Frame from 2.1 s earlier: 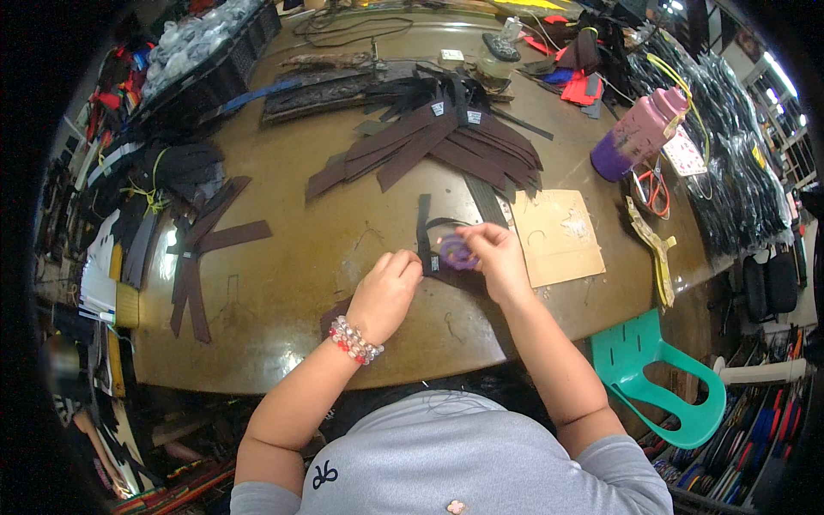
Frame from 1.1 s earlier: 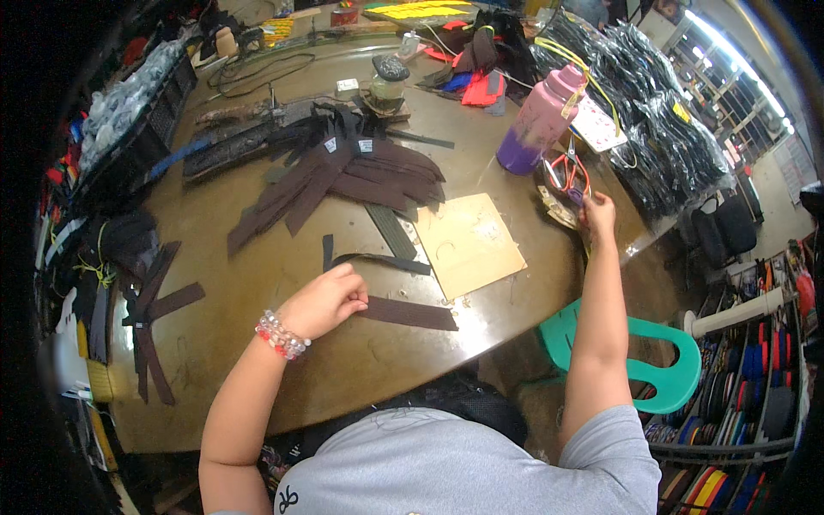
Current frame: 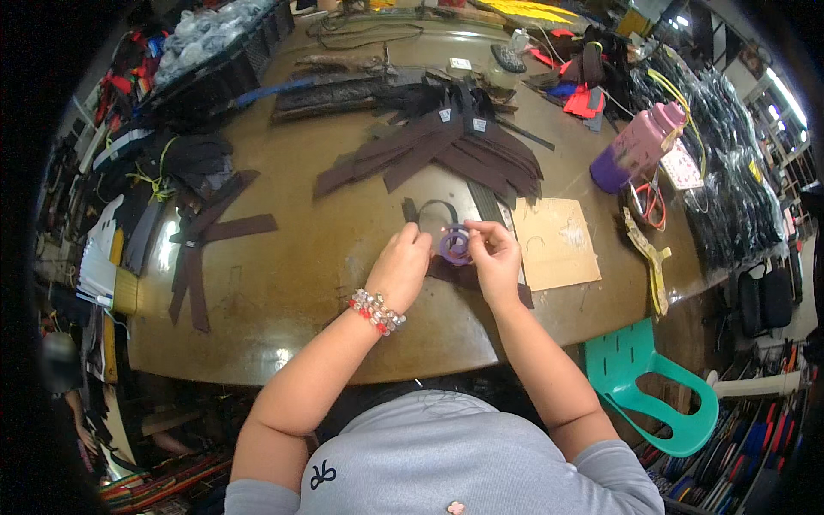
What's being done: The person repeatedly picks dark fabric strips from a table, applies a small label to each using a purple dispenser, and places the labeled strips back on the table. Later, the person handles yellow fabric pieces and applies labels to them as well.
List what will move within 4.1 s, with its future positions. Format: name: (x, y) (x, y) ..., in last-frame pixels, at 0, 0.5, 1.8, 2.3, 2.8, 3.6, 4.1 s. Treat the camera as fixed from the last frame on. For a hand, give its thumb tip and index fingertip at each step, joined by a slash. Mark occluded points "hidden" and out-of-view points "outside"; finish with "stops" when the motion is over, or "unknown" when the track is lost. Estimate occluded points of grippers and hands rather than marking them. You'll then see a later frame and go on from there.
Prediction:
purple spiral coil: (456, 245) (433, 262) (463, 256) (454, 147) (671, 216) (506, 227) (436, 264)
brown Y-shaped fabric strap: (434, 265) (415, 264) (425, 266) (427, 134) (449, 112) stops
brown Y-shaped fabric strap: (192, 234) (192, 234) (192, 234) (202, 220) (184, 231) (423, 261) (421, 263)
left hand: (431, 254)/(422, 247) (410, 236)/(404, 238) (421, 271)/(411, 260) (231, 220)/(220, 212) (181, 233)/(170, 225) (420, 270)/(414, 254) (413, 251)/(406, 250)
right hand: (468, 230)/(463, 224) (447, 247)/(442, 241) (471, 247)/(465, 238) (455, 139)/(459, 134) (680, 223)/(677, 220) (531, 219)/(523, 207) (446, 250)/(443, 241)

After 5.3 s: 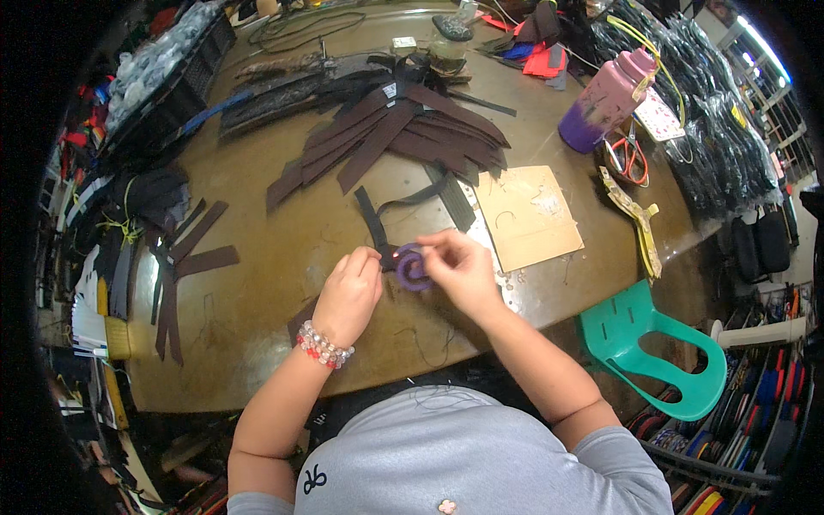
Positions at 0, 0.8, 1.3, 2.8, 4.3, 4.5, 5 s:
purple spiral coil: (413, 267) (548, 190) (635, 182) (411, 243) (417, 103) (500, 142) (632, 177)
brown Y-shaped fabric strap: (388, 259) (396, 257) (394, 253) (392, 253) (401, 95) stops
left hand: (378, 276)/(375, 267) (399, 275)/(412, 250) (354, 265)/(367, 264) (383, 236)/(375, 236) (448, 440)/(472, 423) (334, 281)/(332, 243) (175, 280)/(159, 272)
right hand: (429, 253)/(422, 243) (561, 182)/(553, 172) (640, 180)/(647, 181) (424, 226)/(419, 219) (421, 97)/(429, 92) (511, 130)/(516, 131) (636, 182)/(645, 183)

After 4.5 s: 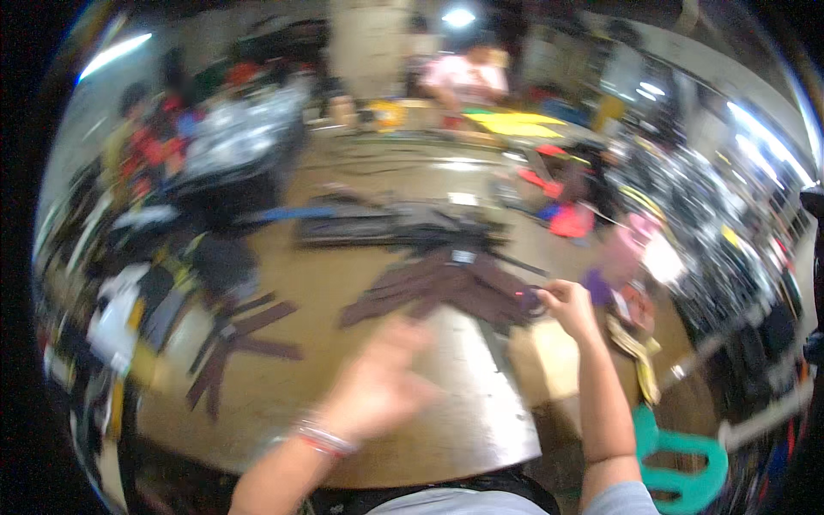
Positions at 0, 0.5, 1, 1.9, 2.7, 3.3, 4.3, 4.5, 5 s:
purple spiral coil: (532, 301) (636, 318) (643, 305) (445, 386) (450, 398) (450, 399) (525, 334) (464, 363) (437, 384)
brown Y-shaped fabric strap: (228, 332) (212, 336) (369, 326) (429, 389) (430, 394) (429, 395) (422, 387) (434, 383) (426, 384)
left hand: (396, 399)/(400, 369) (214, 342)/(200, 328) (349, 331)/(346, 317) (422, 380)/(416, 379) (421, 410)/(418, 401) (412, 397)/(408, 394) (402, 368)/(409, 369) (435, 381)/(433, 369) (422, 370)/(417, 367)
right hand: (541, 293)/(545, 292) (639, 323)/(647, 321) (652, 307)/(657, 299) (456, 376)/(450, 367) (460, 387)/(454, 377) (468, 387)/(463, 377) (540, 339)/(539, 322) (478, 355)/(472, 345) (451, 373)/(446, 364)

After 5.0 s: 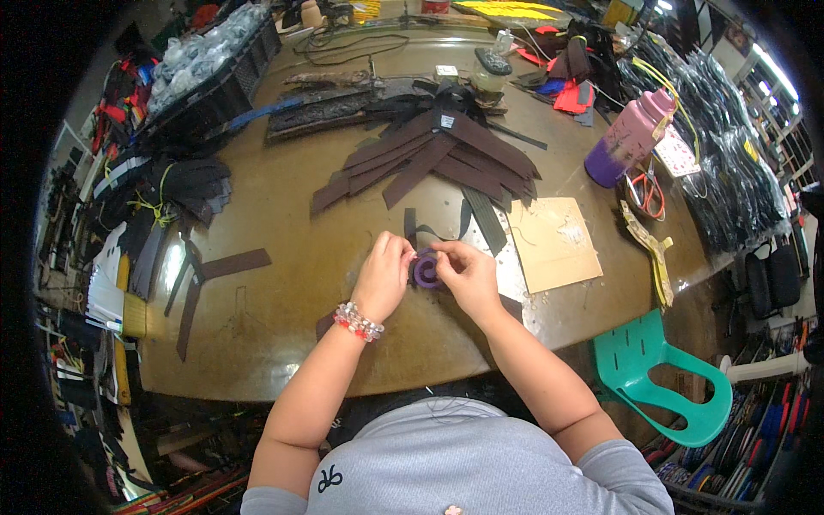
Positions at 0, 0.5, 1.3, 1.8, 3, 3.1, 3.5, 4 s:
purple spiral coil: (427, 269) (460, 249) (455, 265) (437, 286) (488, 128) (563, 160) (655, 209) (525, 244)
brown Y-shaped fabric strap: (413, 269) (424, 268) (414, 271) (419, 269) (435, 117) stops
brown Y-shaped fabric strap: (201, 270) (201, 270) (201, 270) (201, 270) (200, 273) (208, 281) (387, 297) (417, 289)
left hand: (408, 252)/(403, 249) (418, 286)/(418, 274) (411, 280)/(410, 269) (411, 275)/(409, 272) (205, 280)/(198, 270) (211, 287)/(205, 279) (386, 319)/(385, 309) (417, 295)/(408, 271)
right hand: (442, 254)/(437, 245) (473, 239)/(464, 233) (466, 255)/(461, 246) (446, 277)/(445, 266) (503, 121)/(508, 117) (572, 153)/(572, 153) (662, 214)/(666, 214) (542, 234)/(539, 224)

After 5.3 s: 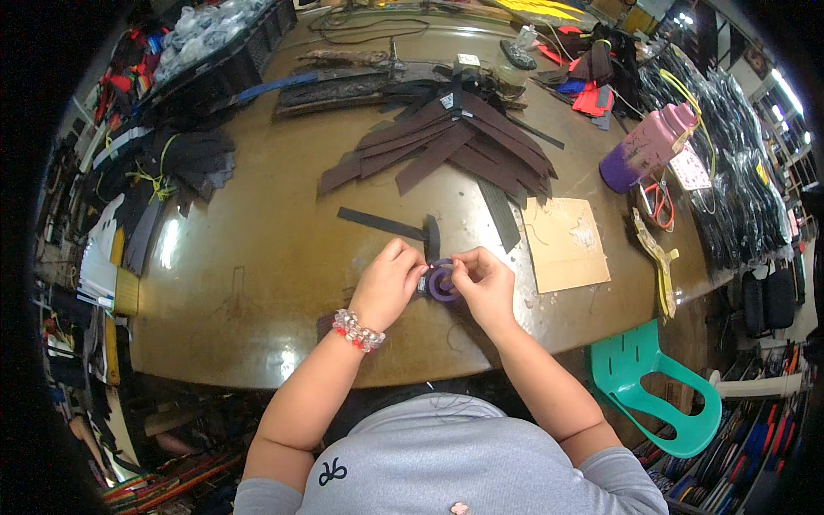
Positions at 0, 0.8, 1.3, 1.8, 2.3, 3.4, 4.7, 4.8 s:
purple spiral coil: (443, 282) (445, 278) (441, 306) (434, 309) (658, 237) (442, 252) (445, 274) (441, 277)
brown Y-shaped fabric strap: (425, 279) (423, 284) (426, 284) (427, 283) (440, 285) (424, 250) (431, 254) (431, 254)
left hand: (422, 270)/(418, 261) (418, 264)/(415, 261) (416, 294)/(413, 288) (412, 292)/(410, 288) (443, 310)/(458, 287) (420, 232)/(412, 233) (419, 261)/(417, 256) (418, 260)/(416, 255)
right hand: (454, 264)/(454, 262) (459, 259)/(456, 257) (451, 291)/(452, 290) (443, 290)/(445, 285) (664, 237)/(671, 236) (453, 235)/(445, 228) (455, 266)/(452, 253) (452, 265)/(448, 253)

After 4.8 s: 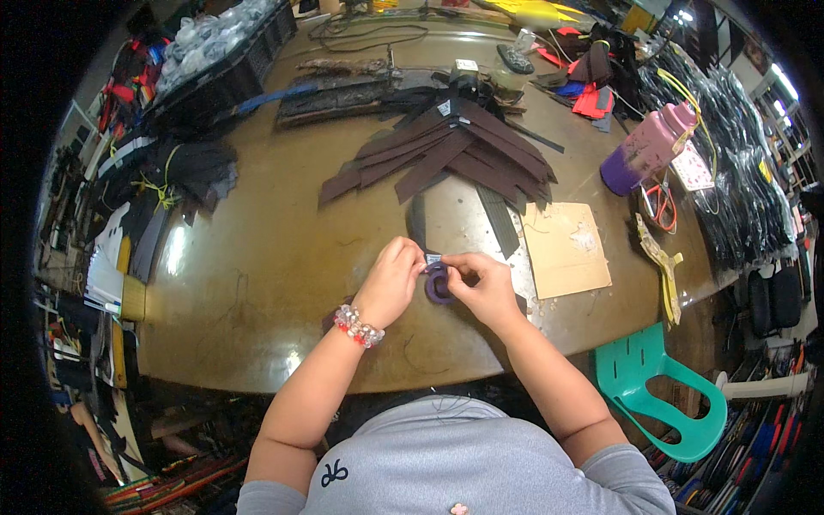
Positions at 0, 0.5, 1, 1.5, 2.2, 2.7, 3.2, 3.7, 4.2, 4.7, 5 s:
purple spiral coil: (439, 285) (410, 150) (345, 85) (333, 80) stops
bundle of yellow Y-shaped pieces: (663, 260) (663, 260) (663, 260) (663, 260) (530, 327) (447, 263) (458, 269) (470, 275) (468, 265) (463, 266) (460, 250)
left hand: (418, 268)/(416, 263) (491, 385)/(493, 376) (490, 344)/(490, 336) (479, 340)/(459, 329) (452, 291)/(485, 309) (451, 286)/(456, 272) (457, 296)/(460, 275) (457, 304)/(464, 290) (455, 300)/(461, 284) (442, 294)/(453, 273) (442, 278)/(447, 263)
right hand: (451, 272)/(448, 260) (429, 147)/(424, 142) (350, 84)/(364, 75) (613, 212)/(621, 203) (568, 321)/(562, 297) (455, 294)/(468, 288) (456, 310)/(467, 288) (460, 309)/(474, 281) (460, 309)/(477, 278) (465, 299)/(468, 286) (459, 282)/(465, 274)

